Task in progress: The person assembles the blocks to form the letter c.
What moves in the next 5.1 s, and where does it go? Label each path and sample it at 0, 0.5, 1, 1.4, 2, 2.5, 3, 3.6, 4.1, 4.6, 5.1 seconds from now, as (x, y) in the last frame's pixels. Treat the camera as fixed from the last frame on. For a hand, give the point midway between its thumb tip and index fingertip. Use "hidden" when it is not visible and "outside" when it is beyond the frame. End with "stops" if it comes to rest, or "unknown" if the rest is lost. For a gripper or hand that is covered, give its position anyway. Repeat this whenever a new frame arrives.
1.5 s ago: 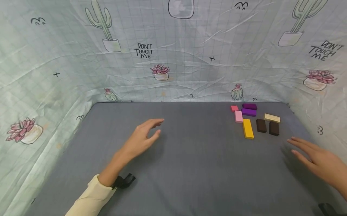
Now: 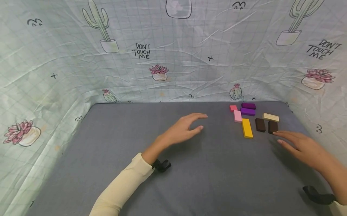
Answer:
long yellow block: (247, 128) (247, 128) (247, 128) (247, 128) (247, 128) (247, 128) (247, 128) (247, 129) (248, 131) (248, 130) (240, 128)
left hand: (205, 123) (213, 122) (221, 122) (229, 122) (233, 124) (238, 123) (248, 129) (248, 134) (250, 134) (250, 133) (241, 132)
right hand: (275, 138) (273, 138) (271, 139) (267, 137) (266, 136) (263, 131) (261, 126) (257, 127) stops

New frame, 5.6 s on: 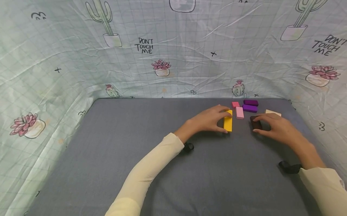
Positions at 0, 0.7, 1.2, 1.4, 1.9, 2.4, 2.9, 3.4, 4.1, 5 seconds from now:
long yellow block: (228, 121) (200, 122) (192, 121) (190, 122) (185, 122) (178, 123) (172, 124) stops
dark brown block: (255, 124) (248, 126) (241, 128) (238, 129) (233, 129) (225, 131) (217, 130) (206, 133) (192, 143) (177, 143)
left hand: (229, 126) (200, 126) (192, 126) (191, 126) (185, 126) (178, 128) (173, 128) stops
right hand: (254, 128) (247, 131) (240, 133) (238, 133) (232, 134) (225, 135) (216, 135) (205, 138) (192, 149) (179, 146)

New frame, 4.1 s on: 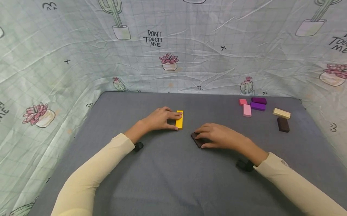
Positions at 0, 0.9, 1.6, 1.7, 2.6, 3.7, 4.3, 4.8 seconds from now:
long yellow block: (179, 119) (179, 120) (179, 119) (179, 119) (177, 119) (173, 120) stops
dark brown block: (198, 139) (183, 138) (182, 136) (182, 136) (179, 136) (174, 136) stops
left hand: (179, 123) (179, 123) (179, 123) (179, 123) (176, 123) (172, 123) stops
right hand: (198, 145) (185, 142) (183, 140) (183, 140) (180, 140) (176, 140) stops

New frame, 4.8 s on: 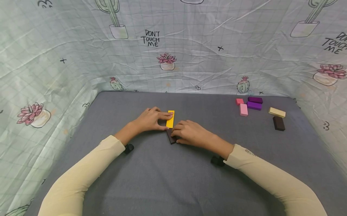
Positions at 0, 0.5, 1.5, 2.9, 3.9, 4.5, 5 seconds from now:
light pink block: (243, 110) (243, 110) (244, 111) (241, 115) (228, 113) (226, 113) (224, 112)
right hand: (173, 140) (190, 126) (240, 112) (239, 117) (228, 115) (225, 115) (223, 114)

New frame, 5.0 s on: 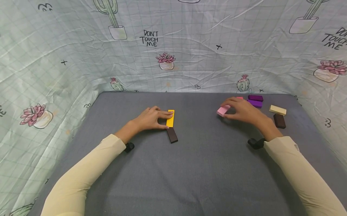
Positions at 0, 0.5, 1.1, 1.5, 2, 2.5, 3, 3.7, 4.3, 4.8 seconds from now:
light pink block: (223, 110) (217, 110) (207, 110) (197, 108) (186, 104) (177, 104) stops
right hand: (222, 112) (217, 112) (206, 112) (195, 110) (184, 106) (175, 105) stops

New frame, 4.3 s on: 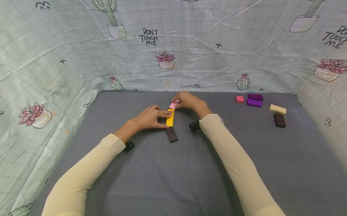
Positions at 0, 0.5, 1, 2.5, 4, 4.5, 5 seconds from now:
left hand: (170, 121) (169, 122) (169, 122) (170, 113) stops

